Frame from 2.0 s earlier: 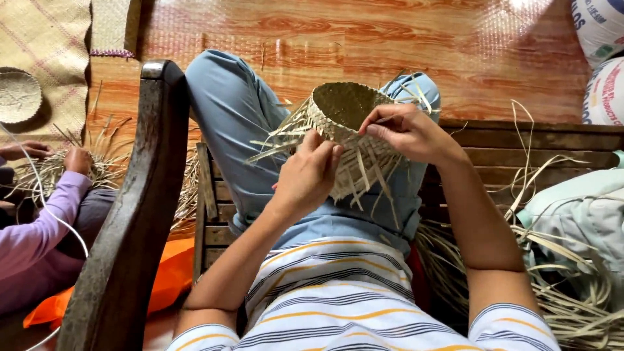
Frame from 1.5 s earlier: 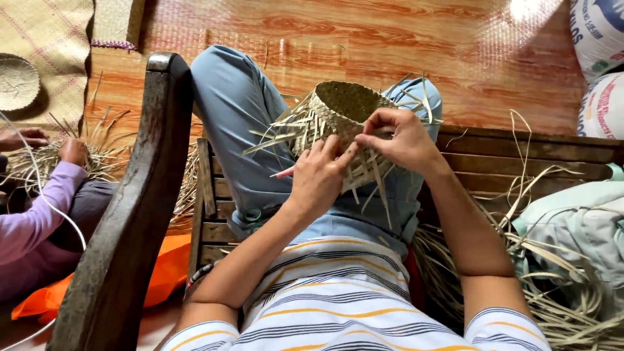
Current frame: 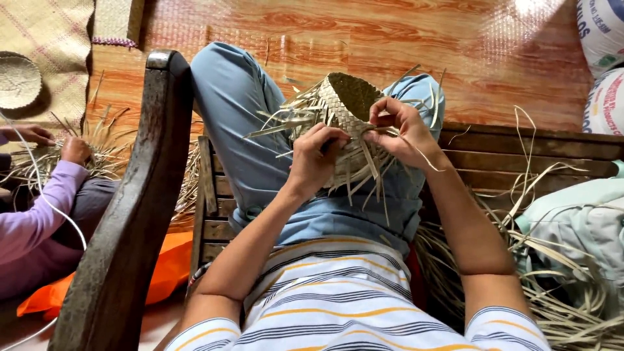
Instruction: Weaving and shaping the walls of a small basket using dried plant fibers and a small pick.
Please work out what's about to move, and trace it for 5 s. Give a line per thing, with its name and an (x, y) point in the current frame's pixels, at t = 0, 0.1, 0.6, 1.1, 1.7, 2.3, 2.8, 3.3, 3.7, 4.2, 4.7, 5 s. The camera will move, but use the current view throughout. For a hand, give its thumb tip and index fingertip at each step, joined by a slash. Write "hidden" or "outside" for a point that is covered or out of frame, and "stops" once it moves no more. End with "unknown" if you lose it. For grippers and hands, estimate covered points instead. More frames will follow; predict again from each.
small woven straw basket: (348, 129) (349, 128) (347, 127) (357, 122) (361, 122) (352, 121) (353, 116) (354, 120) (353, 121) (352, 122) (346, 123) (347, 123)
left hand: (343, 139)/(349, 137) (342, 137)/(349, 135) (340, 134)/(347, 127) (353, 146)/(363, 140) (344, 149)/(350, 145) (328, 136)/(335, 125) (322, 143)/(328, 139) (321, 138)/(333, 132) (322, 137)/(340, 125) (317, 137)/(336, 129) (312, 134)/(325, 132) (307, 137)/(327, 127)
right hand: (363, 134)/(370, 120) (365, 130)/(366, 118) (379, 136)/(362, 114) (363, 145)/(364, 144) (377, 147)/(375, 153) (373, 123)/(375, 123) (375, 127)/(377, 129) (382, 126)/(382, 127) (380, 128)/(380, 129) (375, 130)/(375, 130) (366, 123)/(368, 125) (362, 124)/(366, 126)

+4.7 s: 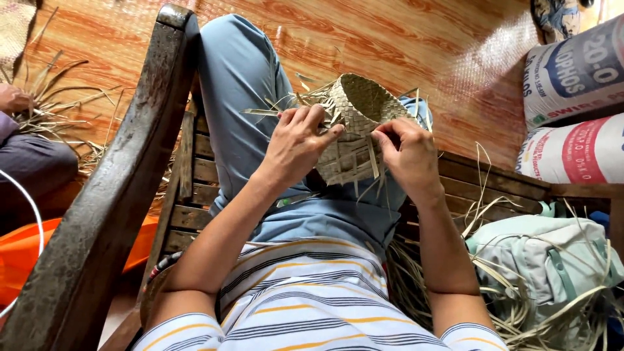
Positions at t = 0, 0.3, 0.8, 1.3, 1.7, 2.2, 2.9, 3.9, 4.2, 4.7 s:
left hand: (324, 130)/(338, 131) (316, 133)/(339, 127) (318, 134)/(343, 128) (319, 138)/(346, 130) (334, 147)/(353, 137) (342, 146)/(359, 138) (329, 151)/(360, 136) (327, 151)/(360, 131) (324, 149)/(358, 130) (335, 136)/(356, 126)
right hand: (376, 130)/(377, 132) (373, 131)/(376, 133) (378, 137)/(381, 140) (384, 138)/(386, 140) (396, 130)/(399, 134) (389, 108)/(390, 112) (393, 137)/(394, 139) (387, 136)/(390, 139) (383, 135)/(385, 137) (376, 130)/(379, 130)

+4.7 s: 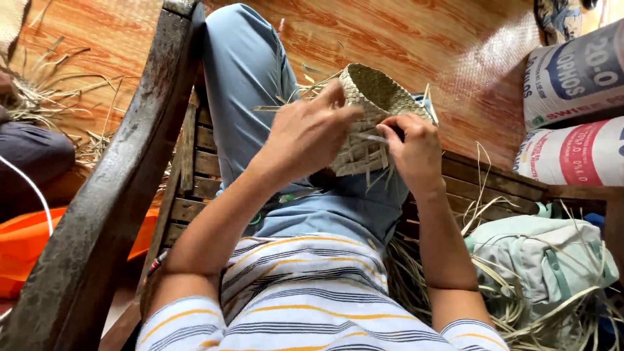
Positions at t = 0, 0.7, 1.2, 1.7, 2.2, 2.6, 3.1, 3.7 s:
left hand: (340, 130)/(361, 121) (371, 116)/(371, 119) (381, 122)/(391, 98) (382, 126)/(392, 102) (374, 126)/(386, 105) (370, 136)/(383, 107) (365, 141)/(366, 137) (375, 123)/(353, 134)
right hand: (380, 126)/(383, 125) (379, 124)/(377, 125) (377, 142)/(384, 134) (368, 156)/(380, 152) (337, 182)/(339, 190) (338, 184)/(339, 181) (333, 171)/(324, 172) (356, 159)/(353, 173)

